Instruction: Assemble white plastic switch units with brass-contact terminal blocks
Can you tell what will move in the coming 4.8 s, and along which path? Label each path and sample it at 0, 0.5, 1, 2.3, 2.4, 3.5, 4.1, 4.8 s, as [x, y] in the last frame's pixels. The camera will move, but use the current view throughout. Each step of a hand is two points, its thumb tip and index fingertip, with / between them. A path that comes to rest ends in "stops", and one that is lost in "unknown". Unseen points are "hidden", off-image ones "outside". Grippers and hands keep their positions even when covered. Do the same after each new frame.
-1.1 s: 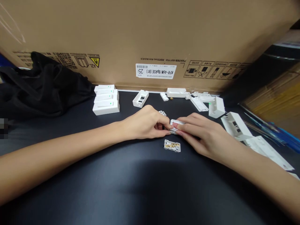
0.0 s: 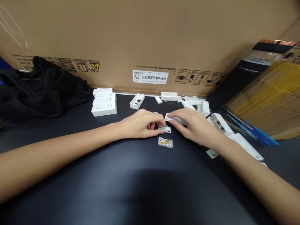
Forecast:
small white terminal block cover: [165, 129] [165, 130] [169, 129] [165, 135] [164, 136] [165, 141] [166, 141] [170, 141]
left hand: [163, 133]/[163, 129] [163, 133]/[166, 130] [164, 132]/[170, 130] [161, 150]/[161, 130] [161, 150]/[163, 132] [162, 148]/[161, 143] [159, 146]/[160, 145] [160, 142]/[162, 138]
right hand: [171, 121]/[168, 119] [174, 122]/[169, 118] [170, 128]/[172, 131] [169, 138]/[170, 138] [169, 140]/[170, 140] [171, 144]/[167, 147] [171, 145]/[167, 146] [172, 146]/[172, 145]

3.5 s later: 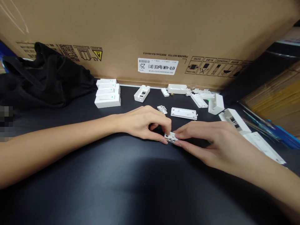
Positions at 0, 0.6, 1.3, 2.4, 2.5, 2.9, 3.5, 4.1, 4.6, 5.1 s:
flat white base plate: [184, 114] [184, 114] [184, 114] [170, 133] [168, 138] [170, 141] [171, 140] [147, 133] [171, 144] [161, 147]
small white terminal block cover: [171, 136] [172, 137] [178, 137] [214, 101] [203, 111] [171, 136] [171, 135] [148, 128] [173, 140] [162, 143]
terminal block with brass contacts: [171, 140] [172, 140] [177, 141] [210, 105] [201, 115] [171, 139] [171, 138] [148, 132] [173, 143] [162, 146]
white switch housing: [216, 104] [216, 104] [216, 104] [216, 104] [216, 104] [216, 104] [216, 104] [216, 104] [211, 101] [180, 119]
left hand: [167, 144]/[166, 138] [165, 141]/[166, 140] [166, 138]/[168, 134] [165, 137]/[164, 124] [162, 141]/[164, 126] [165, 147]/[165, 127] [164, 147]/[162, 135] [139, 133]/[136, 126] [167, 147]/[166, 137] [156, 147]/[165, 140]
right hand: [179, 141]/[174, 143] [178, 141]/[173, 141] [179, 142]/[179, 141] [212, 106]/[210, 106] [201, 117]/[198, 115] [173, 140]/[167, 136] [172, 141]/[176, 142] [189, 119]/[187, 119] [218, 103]/[222, 98] [190, 116]/[187, 122]

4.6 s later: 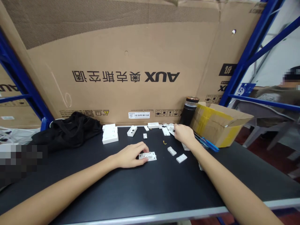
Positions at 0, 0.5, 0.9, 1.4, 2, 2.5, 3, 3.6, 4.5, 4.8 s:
flat white base plate: [148, 157] [142, 160] stops
small white terminal block cover: [149, 155] [143, 158] stops
terminal block with brass contacts: [149, 157] [143, 160] stops
white switch housing: [172, 130] [154, 143] [146, 146] [145, 142] [135, 131] [143, 142] [141, 142] [135, 134] [134, 133] [135, 141]
white switch housing: [184, 141] [184, 141] [184, 141] [184, 141] [184, 141] [184, 141] [184, 142] [166, 142] [165, 153] [165, 151]
tiny green indicator lens: hidden [149, 142] [147, 143] [144, 145] [141, 148] stops
left hand: [146, 160]/[146, 155] [140, 162]/[145, 156] [142, 145]/[142, 141] [139, 147]/[142, 141] [137, 136]/[134, 136] [144, 151]/[141, 149] [142, 149]/[139, 145] [137, 136]/[137, 139] [134, 136]/[131, 140] [135, 143]/[133, 140]
right hand: [173, 131]/[175, 128] [155, 140]/[156, 144] [151, 143]/[151, 142] [153, 142]/[149, 143] [152, 142]/[147, 142] [149, 149]/[147, 133] [178, 136]/[183, 133] [169, 139]/[164, 136] [164, 147]/[164, 150] [165, 144]/[164, 146]

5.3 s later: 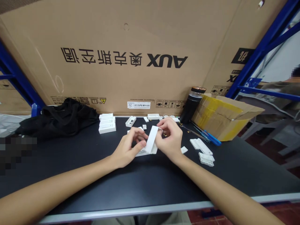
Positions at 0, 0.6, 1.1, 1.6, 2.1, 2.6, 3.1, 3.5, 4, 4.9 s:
white switch housing: [152, 139] [141, 147] [140, 153] [142, 146] [142, 137] [140, 132] [142, 134] [142, 136] [143, 138] [144, 139]
white rocker cap: [184, 150] [184, 150] [178, 154] [160, 138] [153, 136] [152, 128] [147, 134] [145, 135] [144, 138] [145, 138]
left hand: [146, 141]/[145, 135] [147, 151]/[147, 136] [148, 149]/[146, 143] [144, 138]/[145, 133] [142, 132]/[141, 127] [142, 131]/[140, 126] [142, 134]/[146, 127] [143, 133]/[146, 128] [147, 142]/[147, 131] [146, 142]/[147, 132]
right hand: [159, 132]/[162, 133] [187, 150]/[186, 143] [185, 158]/[185, 153] [161, 145]/[158, 138] [154, 129]/[147, 137] [157, 129]/[156, 121] [152, 137]/[148, 130] [155, 138]/[150, 133] [152, 143]/[150, 140] [152, 143]/[149, 141]

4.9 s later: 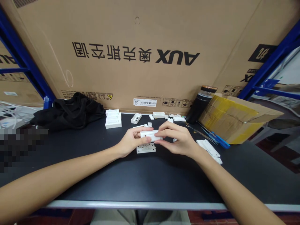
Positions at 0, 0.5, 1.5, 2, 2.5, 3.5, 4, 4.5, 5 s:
white rocker cap: [155, 134] [156, 134] [154, 132] [149, 134] [151, 133] [151, 134] [149, 133] [152, 139] [149, 138]
left hand: [152, 139]/[153, 129] [153, 141]/[154, 130] [150, 136]/[152, 130] [148, 131]/[149, 129] [146, 128]/[151, 129] [149, 136]/[151, 130] [144, 126]/[151, 124] [148, 130]/[152, 131] [148, 129]/[152, 132]
right hand: [158, 141]/[155, 138] [156, 141]/[154, 134] [153, 137]/[154, 129] [152, 138]/[151, 135] [154, 137]/[152, 134] [149, 136]/[151, 136] [151, 138]/[151, 137] [148, 145]/[156, 139] [145, 144]/[155, 144]

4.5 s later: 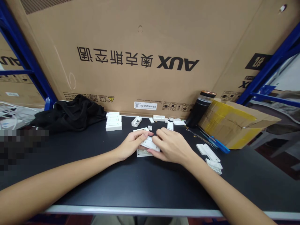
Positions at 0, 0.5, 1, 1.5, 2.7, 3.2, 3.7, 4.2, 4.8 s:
white switch housing: [150, 142] [148, 143] [151, 138] [151, 136] [152, 132] [150, 136] [148, 138] [149, 138] [149, 140]
white rocker cap: [153, 143] [150, 142] [155, 137] [155, 136] [171, 126] [156, 134] [156, 138] [154, 139] [152, 140]
left hand: [149, 134]/[153, 135] [149, 133]/[152, 136] [145, 130]/[150, 133] [145, 129]/[150, 129] [148, 131]/[146, 129] [149, 133]/[151, 130] [152, 143]/[149, 135] [151, 143]/[149, 135] [153, 146]/[151, 138]
right hand: [149, 149]/[157, 143] [146, 148]/[155, 148] [149, 143]/[156, 136] [151, 140]/[148, 134] [170, 127]/[176, 122] [157, 137]/[154, 134] [160, 140]/[153, 134] [161, 144]/[155, 142] [160, 147]/[153, 147]

